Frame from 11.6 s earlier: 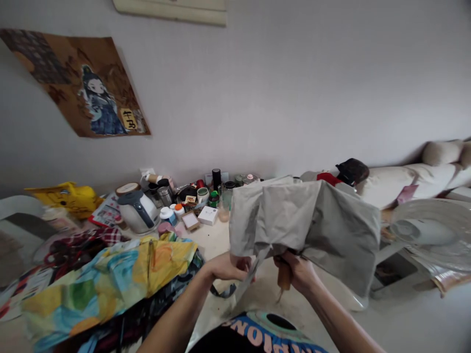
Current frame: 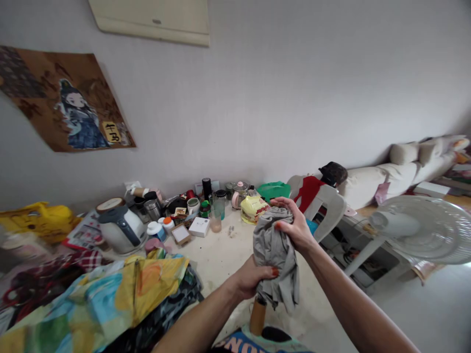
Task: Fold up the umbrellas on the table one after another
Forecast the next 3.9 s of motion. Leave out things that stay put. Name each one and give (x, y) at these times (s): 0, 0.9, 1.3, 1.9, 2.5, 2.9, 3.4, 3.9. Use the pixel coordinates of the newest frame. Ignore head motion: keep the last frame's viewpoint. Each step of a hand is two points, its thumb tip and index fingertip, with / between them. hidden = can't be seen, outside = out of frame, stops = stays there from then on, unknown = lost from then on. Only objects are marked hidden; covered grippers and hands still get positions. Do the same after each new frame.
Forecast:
gray folding umbrella with wooden handle: (274, 260) (277, 258) (273, 248) (272, 254) (276, 261) (289, 263) (317, 292) (366, 336)
left hand: (277, 277)/(284, 259) (277, 279)/(287, 270) (281, 265)/(275, 242) (279, 269)/(270, 236) (280, 279)/(270, 230) (262, 245)/(267, 238) (285, 250)/(277, 244) outside/(374, 341)
right hand: (277, 226)/(277, 201) (280, 210)/(282, 207) (271, 215)/(283, 206) (278, 217)/(280, 212) (279, 223)/(282, 216) (304, 222)/(292, 210) (343, 247)/(327, 239) (387, 295)/(390, 290)

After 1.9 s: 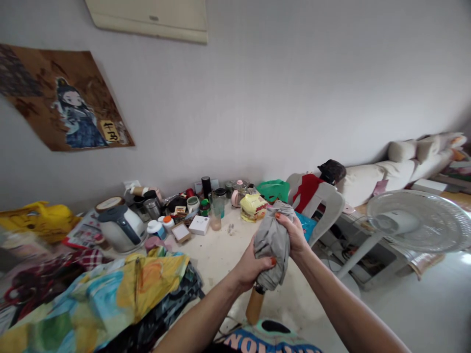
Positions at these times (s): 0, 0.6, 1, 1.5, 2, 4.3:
gray folding umbrella with wooden handle: (272, 250) (275, 257) (288, 259) (315, 286) (363, 327) hidden
left hand: (278, 264)/(269, 232) (279, 273)/(269, 226) (261, 241)/(266, 235) (284, 246)/(277, 241) outside/(370, 332) unknown
right hand: (277, 214)/(279, 209) (278, 220)/(281, 213) (303, 218)/(291, 207) (341, 242)/(325, 234) (383, 288)/(386, 283) unknown

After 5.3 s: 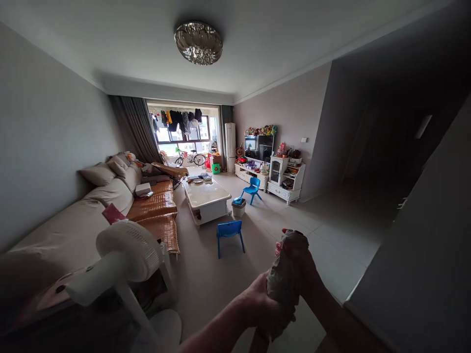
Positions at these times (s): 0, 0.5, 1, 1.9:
gray folding umbrella with wooden handle: (284, 282) (291, 280) (284, 280) (281, 273)
left hand: (294, 314)/(290, 296) (303, 323)/(300, 291) (281, 306)/(290, 292) (278, 295)/(292, 293)
right hand: (284, 244)/(283, 234) (286, 244)/(291, 242) (283, 297)/(276, 295) (293, 272)/(286, 280)

